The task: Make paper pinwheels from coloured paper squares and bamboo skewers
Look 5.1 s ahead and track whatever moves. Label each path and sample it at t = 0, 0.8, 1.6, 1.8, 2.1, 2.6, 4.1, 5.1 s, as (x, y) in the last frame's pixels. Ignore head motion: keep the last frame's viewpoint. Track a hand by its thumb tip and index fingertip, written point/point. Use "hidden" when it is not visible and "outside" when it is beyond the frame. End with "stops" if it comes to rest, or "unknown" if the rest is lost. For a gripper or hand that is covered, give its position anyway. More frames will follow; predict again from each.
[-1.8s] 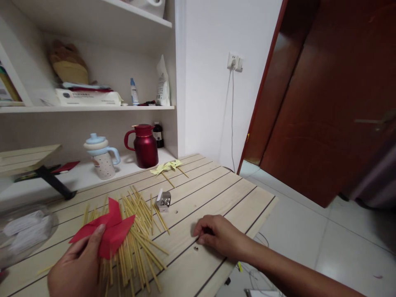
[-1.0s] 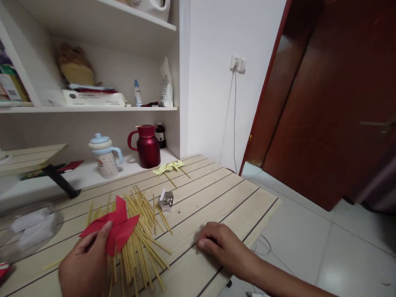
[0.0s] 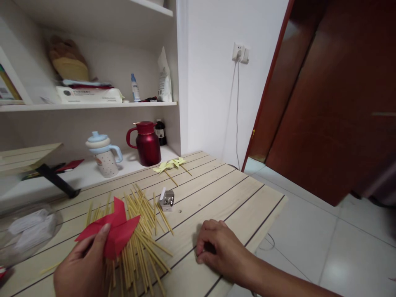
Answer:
red paper pinwheel: (113, 228) (113, 228) (116, 228) (119, 229) (121, 229) (123, 230) (129, 230) (125, 234)
metal thumbtack: hidden (191, 253) (189, 252) (188, 253) (189, 255) (186, 257) (174, 241) (125, 239)
left hand: (109, 227)/(106, 234) (107, 226)/(106, 233) (109, 227)/(107, 232) (113, 228)/(110, 231) (118, 228)/(115, 229) (119, 227)/(116, 229) (122, 227)/(124, 230) (126, 230)/(126, 239)
right hand: (198, 261)/(199, 259) (191, 252)/(186, 255) (194, 255)/(191, 251) (197, 252)/(191, 250) (196, 254)/(190, 256) (193, 262)/(189, 258) (179, 241)/(179, 245) (133, 240)/(135, 237)

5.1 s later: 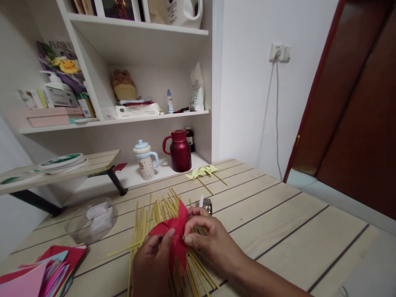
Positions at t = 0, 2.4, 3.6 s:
red paper pinwheel: (176, 234) (186, 234) (188, 231)
metal thumbtack: (183, 238) (186, 235) (190, 234)
right hand: (184, 242)/(186, 239) (187, 238)/(188, 239) (194, 236)/(193, 237)

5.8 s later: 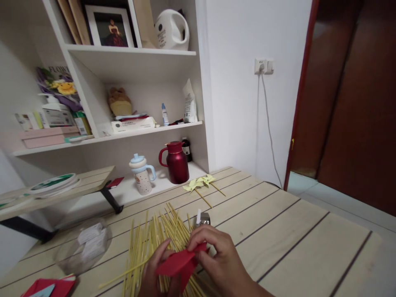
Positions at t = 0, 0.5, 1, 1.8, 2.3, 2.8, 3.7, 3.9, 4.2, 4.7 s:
red paper pinwheel: (181, 263) (190, 251) (189, 247) (179, 273) (178, 276) (185, 266) (206, 226) (205, 228) (203, 240) (205, 239)
left hand: (179, 260)/(166, 242) (176, 250)/(176, 247) (164, 243)/(177, 242) unknown
right hand: (196, 252)/(189, 255) (188, 249)/(193, 238) (189, 245)/(193, 232) (194, 256)/(187, 266) (193, 257)/(187, 265) (198, 249)/(192, 256) (206, 223)/(208, 216) (205, 225)/(207, 218) (203, 232)/(209, 229) (205, 233)/(210, 227)

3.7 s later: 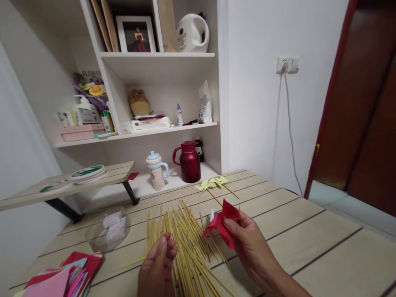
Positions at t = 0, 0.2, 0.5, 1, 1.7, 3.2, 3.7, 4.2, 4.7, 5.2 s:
red paper pinwheel: (222, 223) (222, 225) (220, 236) (222, 234) (225, 232) (230, 231) (236, 225) stops
left hand: (167, 243)/(167, 235) (165, 241)/(167, 236) (164, 241)/(166, 231) (164, 240)/(165, 229) (168, 239)/(167, 237) (157, 236)/(167, 227) (175, 240)/(172, 236) (174, 241)/(173, 234) (174, 241)/(171, 237) (172, 240)/(167, 236)
right hand: (223, 220)/(224, 215) (222, 222)/(223, 216) (220, 228)/(225, 226) (222, 229)/(227, 225) (224, 227)/(229, 223) (231, 225)/(232, 220) (234, 223)/(231, 215) stops

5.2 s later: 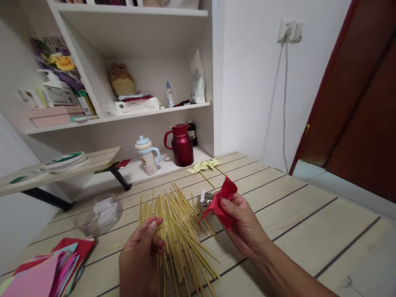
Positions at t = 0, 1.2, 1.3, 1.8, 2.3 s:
red paper pinwheel: (221, 202) (225, 190) stops
bamboo skewer: (200, 246) (200, 246) (200, 246) (212, 254) (206, 233)
left hand: (160, 222)/(156, 218) (199, 252)/(207, 259) (199, 254)/(207, 260) (204, 249)/(206, 253) (199, 236)/(206, 236)
right hand: (221, 201)/(221, 194) (225, 189)/(223, 186) (224, 189)/(223, 186) (224, 191)/(223, 190) (225, 190)/(222, 189)

